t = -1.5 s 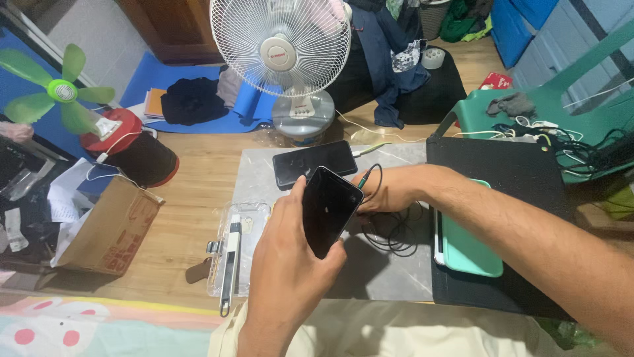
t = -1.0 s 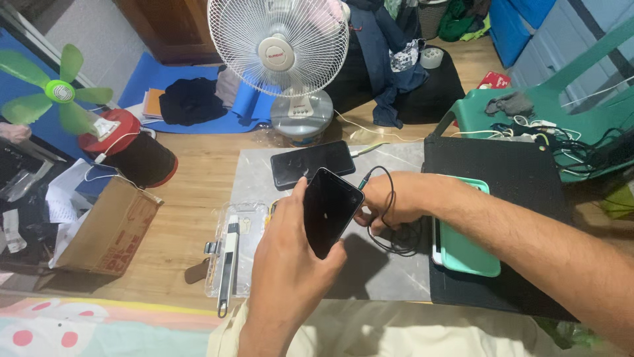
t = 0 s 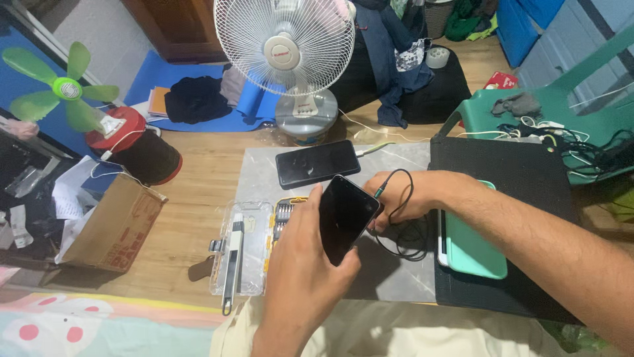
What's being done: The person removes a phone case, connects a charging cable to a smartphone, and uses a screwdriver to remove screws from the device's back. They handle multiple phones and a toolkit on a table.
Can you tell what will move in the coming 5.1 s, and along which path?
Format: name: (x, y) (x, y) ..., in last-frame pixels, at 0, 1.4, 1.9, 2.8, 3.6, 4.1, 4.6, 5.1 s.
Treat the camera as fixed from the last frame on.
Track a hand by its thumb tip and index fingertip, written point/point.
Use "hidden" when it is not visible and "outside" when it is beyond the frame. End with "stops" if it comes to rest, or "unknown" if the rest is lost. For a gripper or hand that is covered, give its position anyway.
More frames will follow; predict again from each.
black smartphone: (342, 223) (310, 231) (333, 224) (344, 232) (344, 230) (346, 227) (348, 241) (315, 236)
black wired earphones: (404, 233) (404, 233) (404, 233) (390, 232) (390, 232) (393, 228) (398, 222) (390, 213)
left hand: (352, 250)/(315, 186) (319, 256)/(288, 195) (351, 247)/(308, 189) (373, 244)/(350, 215) (369, 247)/(337, 213) (371, 247)/(324, 195) (370, 261)/(321, 205) (339, 249)/(287, 206)
right hand: (380, 231)/(372, 223) (336, 186)/(332, 183) (387, 128)/(376, 135) (373, 179)/(367, 192) (371, 177)/(366, 192) (371, 184)/(367, 194) (389, 168)/(387, 181) (400, 212)/(411, 213)

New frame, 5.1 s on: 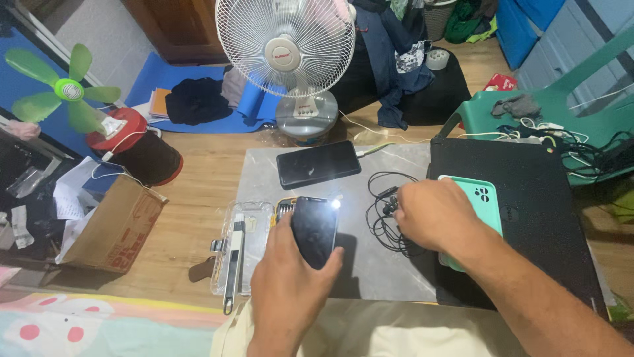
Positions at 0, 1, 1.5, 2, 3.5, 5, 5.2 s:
black smartphone: (314, 237) (319, 229) (305, 226) (303, 225) (320, 218) stops
black wired earphones: (389, 214) (388, 231) stops
small white SIM card: (337, 197) (337, 197) (337, 197) hidden hidden (366, 185) (368, 186)
left hand: (338, 250)/(286, 207) (356, 252)/(299, 197) (333, 243)/(281, 194) (331, 242)/(275, 195) (348, 234)/(302, 182) (349, 234)/(297, 188) (352, 230)/(290, 189)
right hand: (399, 213)/(410, 214) (347, 226)/(339, 234) (345, 203)/(348, 198) (338, 200)/(344, 199) (347, 199)/(348, 190) (371, 187)/(368, 179) (371, 189)/(369, 181)

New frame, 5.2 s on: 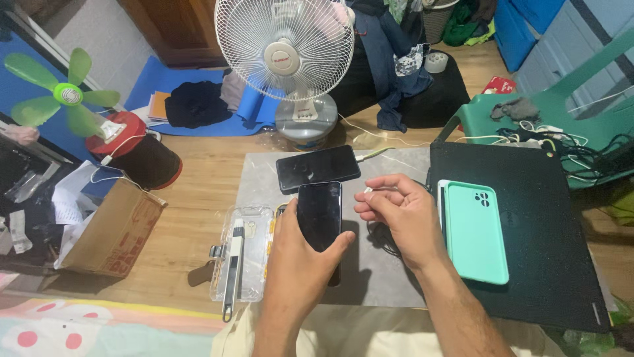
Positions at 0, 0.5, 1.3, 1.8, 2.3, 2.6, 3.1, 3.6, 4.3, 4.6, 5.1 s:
black smartphone: (320, 226) (323, 229) (329, 229) (338, 227) (355, 222) (357, 222) (343, 232) (335, 241) (332, 244) (328, 243) (312, 238)
small white SIM card: (368, 190) (359, 194) (363, 194) (370, 189) (372, 193) (373, 193) (380, 191) (363, 209) (357, 208) hidden hidden
left hand: (352, 235)/(290, 194) (355, 235)/(306, 200) (369, 244)/(316, 198) (360, 233)/(327, 197) (363, 231)/(335, 192) (365, 233)/(339, 195) (338, 216)/(332, 203) (325, 221)/(341, 215) (325, 222)/(345, 226) (319, 223)/(337, 225) (299, 218)/(313, 216)
right hand: (371, 194)/(369, 185) (364, 197)/(358, 190) (369, 197)/(362, 190) (376, 193)/(370, 184) (375, 198)/(371, 188) (375, 198)/(371, 188) (382, 196)/(377, 185) (366, 213)/(361, 205) (352, 213)/(352, 204) (354, 208)/(350, 199) (338, 198)/(341, 191)

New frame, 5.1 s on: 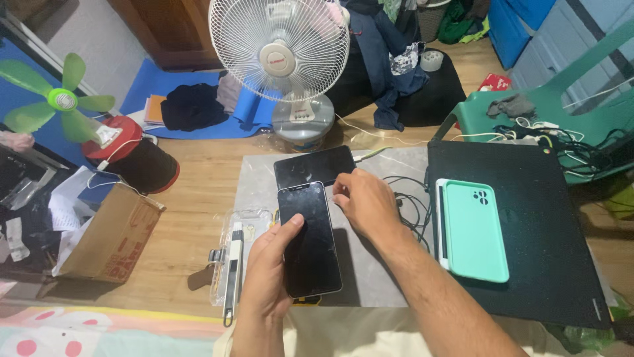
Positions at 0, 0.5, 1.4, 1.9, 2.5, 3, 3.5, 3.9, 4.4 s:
black smartphone: (309, 239) (314, 237) (328, 231) (328, 231) (330, 232) stops
thin metal SIM ejector pin: hidden hidden (369, 195) (369, 203) (368, 210) (364, 212) (366, 211) (363, 203) (367, 209)
left hand: (296, 219)/(310, 216) (283, 210)/(304, 204) (299, 204)/(325, 201) (301, 201)/(327, 201) (303, 204)/(329, 202) (302, 204)/(329, 203) (304, 207)/(332, 207) (310, 207)/(336, 207) (303, 205)/(333, 208)
right hand: (335, 198)/(338, 191) (340, 199)/(346, 199) (381, 196)/(375, 190) (380, 194)/(387, 176) (377, 197)/(384, 184) (375, 201)/(382, 191) (377, 202)/(382, 192) (383, 199)/(388, 188) (378, 204)/(385, 194)

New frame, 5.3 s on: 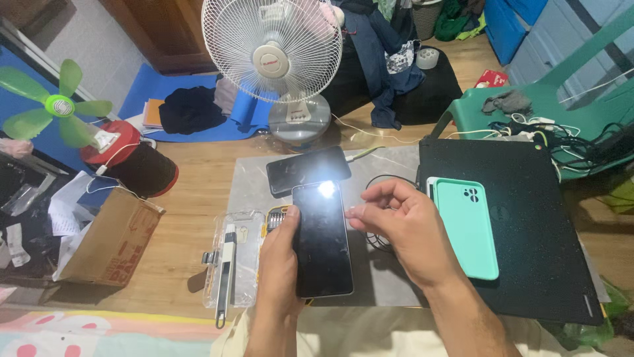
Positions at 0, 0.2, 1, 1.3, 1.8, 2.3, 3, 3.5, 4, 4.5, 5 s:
black smartphone: (322, 238) (324, 236) (335, 235) (337, 237) (340, 238) (335, 237) (336, 238) (339, 235) (340, 230) (341, 226) (341, 222)
thin metal SIM ejector pin: (351, 210) (362, 199) hidden hidden hidden hidden hidden hidden hidden hidden hidden
left hand: (291, 210)/(318, 213) (291, 210)/(312, 211) (305, 209)/(327, 213) (307, 209)/(329, 212) (309, 211)/(331, 213) (307, 209)/(332, 209) (307, 209)/(334, 211) (312, 208)/(339, 216) (315, 204)/(340, 211) (320, 201)/(334, 207) (331, 200)/(309, 184)
right hand: (364, 206)/(365, 197) (374, 195)/(363, 190) (358, 207)/(356, 206) (354, 207)/(349, 204) (355, 206)/(347, 202) (362, 201)/(357, 198) (362, 204)/(357, 197) (358, 201)/(356, 196) (361, 198)/(358, 188) (358, 195)/(355, 185) (356, 196)/(352, 179)

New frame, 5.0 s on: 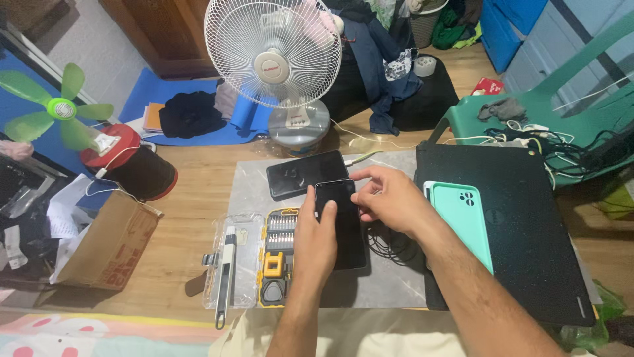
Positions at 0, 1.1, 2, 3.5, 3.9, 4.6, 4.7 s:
black smartphone: (340, 224) (342, 226) (341, 227) (342, 226) (333, 223) (318, 221) (318, 221)
left hand: (330, 202)/(309, 186) (365, 230)/(319, 194) (360, 231)/(319, 192) (358, 228)/(318, 192) (350, 225)/(309, 188) (336, 222)/(295, 187) (338, 221)/(294, 188)
right hand: (355, 199)/(351, 182) (356, 205)/(353, 194) (362, 205)/(352, 194) (369, 202)/(356, 194) (357, 213)/(359, 213) (352, 228)/(356, 223) (353, 230)/(358, 224)

